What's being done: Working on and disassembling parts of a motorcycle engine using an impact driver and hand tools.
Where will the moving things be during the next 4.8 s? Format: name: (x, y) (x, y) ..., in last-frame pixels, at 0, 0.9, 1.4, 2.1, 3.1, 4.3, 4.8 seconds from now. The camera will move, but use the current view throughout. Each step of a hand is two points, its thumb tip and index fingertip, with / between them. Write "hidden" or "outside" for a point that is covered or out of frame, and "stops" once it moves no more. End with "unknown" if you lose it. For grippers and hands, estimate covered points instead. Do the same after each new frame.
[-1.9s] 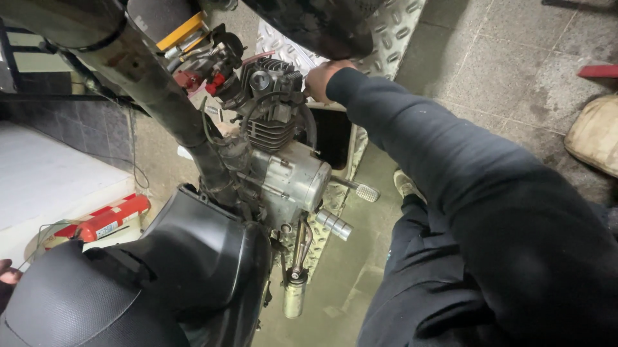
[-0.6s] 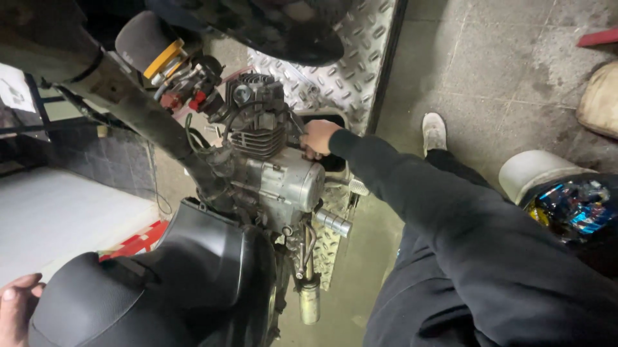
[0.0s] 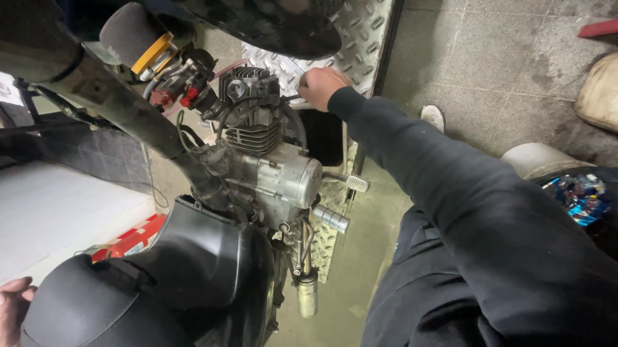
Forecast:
small metal wrench: (293, 97) (295, 115) (290, 93) (290, 93) (305, 93) hidden (472, 96)
left hand: (2, 304)/(29, 295) (7, 295)/(33, 286) (1, 298)/(26, 289) (1, 300)/(26, 291) (15, 304)/(40, 297) unknown
right hand: (301, 91)/(305, 93) (298, 127)/(306, 123) (301, 91)/(308, 95) (301, 88)/(307, 90) (299, 102)/(300, 90) (305, 113)/(307, 92) (477, 108)/(470, 100)

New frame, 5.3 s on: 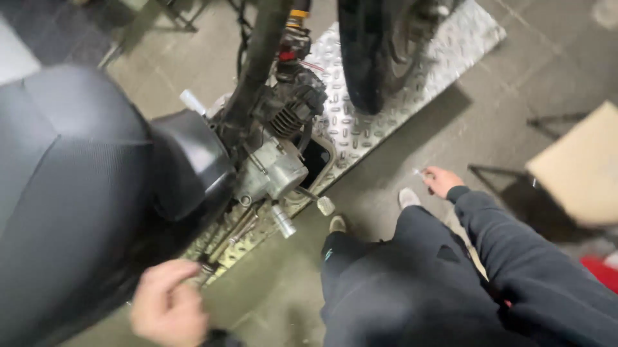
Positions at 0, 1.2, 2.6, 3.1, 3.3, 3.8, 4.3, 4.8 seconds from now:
small metal wrench: (420, 173) (365, 109) (322, 98) (322, 104) (323, 107) (322, 100) hidden hidden
left hand: (213, 279)/(220, 267) (304, 205)/(303, 204) (316, 225)/(317, 223) stops
right hand: (426, 181)/(422, 175) (372, 118)/(371, 112) (319, 102)/(323, 98) (324, 105)/(325, 103) (322, 109)/(325, 105) (318, 105)/(315, 105) (312, 110)/(306, 107) (308, 118)/(301, 115)

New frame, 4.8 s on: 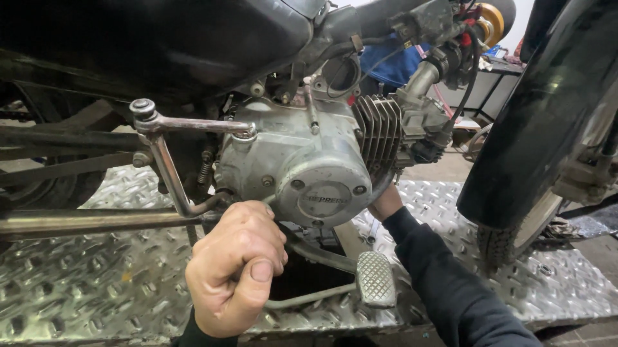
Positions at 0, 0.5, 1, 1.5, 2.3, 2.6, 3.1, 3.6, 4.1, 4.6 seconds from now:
left hand: (271, 259)/(271, 269) (271, 264)/(272, 270) (272, 259)/(269, 270) (271, 267)/(269, 270) (276, 258)/(261, 262) (267, 249)/(258, 251) (264, 272)/(249, 274) (254, 269)/(250, 273) (257, 268)/(249, 271) (262, 277)/(256, 282)
right hand: (363, 180)/(356, 171) (373, 186)/(366, 178) (392, 184)/(394, 183) (413, 189)/(397, 187) (386, 202)/(378, 193) (389, 208)/(382, 200) (404, 186)/(398, 177) (405, 181)/(400, 174) (392, 188)/(391, 182) (376, 194)/(372, 183)

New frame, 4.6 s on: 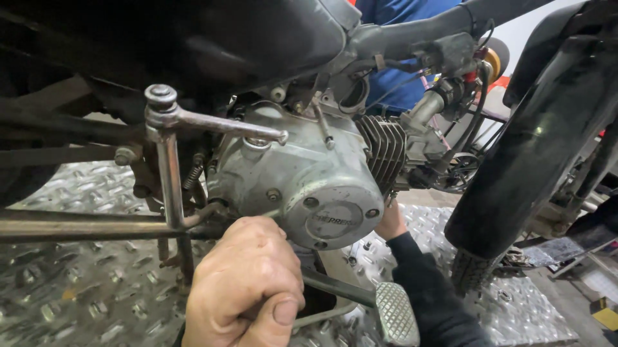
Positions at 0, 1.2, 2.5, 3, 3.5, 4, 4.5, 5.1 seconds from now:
left hand: (310, 295)/(290, 300) (299, 300)/(296, 293) (311, 302)/(306, 295) (315, 296)/(308, 291) (305, 295)/(301, 290) (309, 299)/(305, 291) (296, 299)/(298, 291) (293, 291)/(293, 286)
right hand: (363, 211)/(360, 199) (354, 202)/(348, 196) (383, 214)/(390, 214) (365, 203)/(362, 194) (388, 208)/(391, 206) (367, 209)/(363, 203) (356, 204)/(354, 194) (367, 207)/(364, 201)

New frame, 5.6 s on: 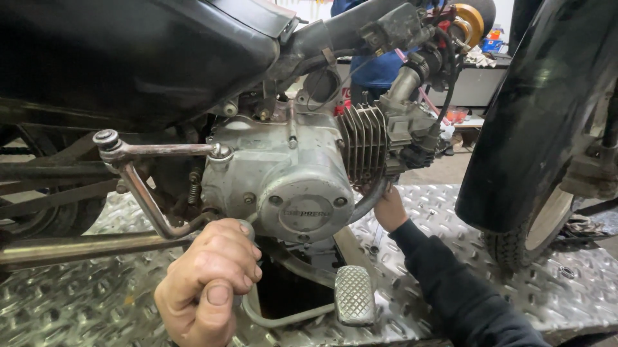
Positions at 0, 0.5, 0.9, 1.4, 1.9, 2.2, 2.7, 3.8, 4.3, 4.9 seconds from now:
left hand: (226, 290)/(242, 282) (224, 292)/(243, 286) (225, 291)/(244, 285) (228, 292)/(246, 284) (233, 292)/(248, 284) (229, 296)/(247, 288) (228, 297)/(247, 288) (231, 298)/(248, 289) (235, 304)/(252, 295) (247, 305)/(262, 304)
right hand: (366, 188)/(360, 181) (389, 191)/(392, 191) (377, 194)/(372, 190) (374, 193)/(370, 185) (377, 199)/(369, 191) (368, 195)/(364, 184) (388, 198)/(395, 199) (383, 195)/(379, 193) (386, 186)/(374, 186) (390, 183)/(379, 190)

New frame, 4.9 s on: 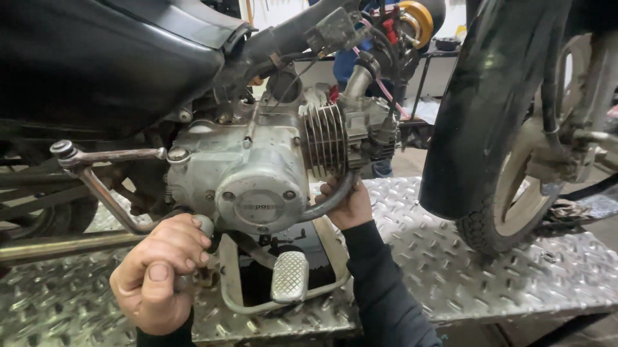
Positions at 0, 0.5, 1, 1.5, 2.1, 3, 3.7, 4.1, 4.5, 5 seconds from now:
left hand: (163, 266)/(189, 270) (164, 270)/(189, 271) (168, 272)/(191, 271) (171, 273)/(192, 273) (167, 274)/(189, 274) (169, 273)/(190, 273) (168, 277)/(190, 275) stops

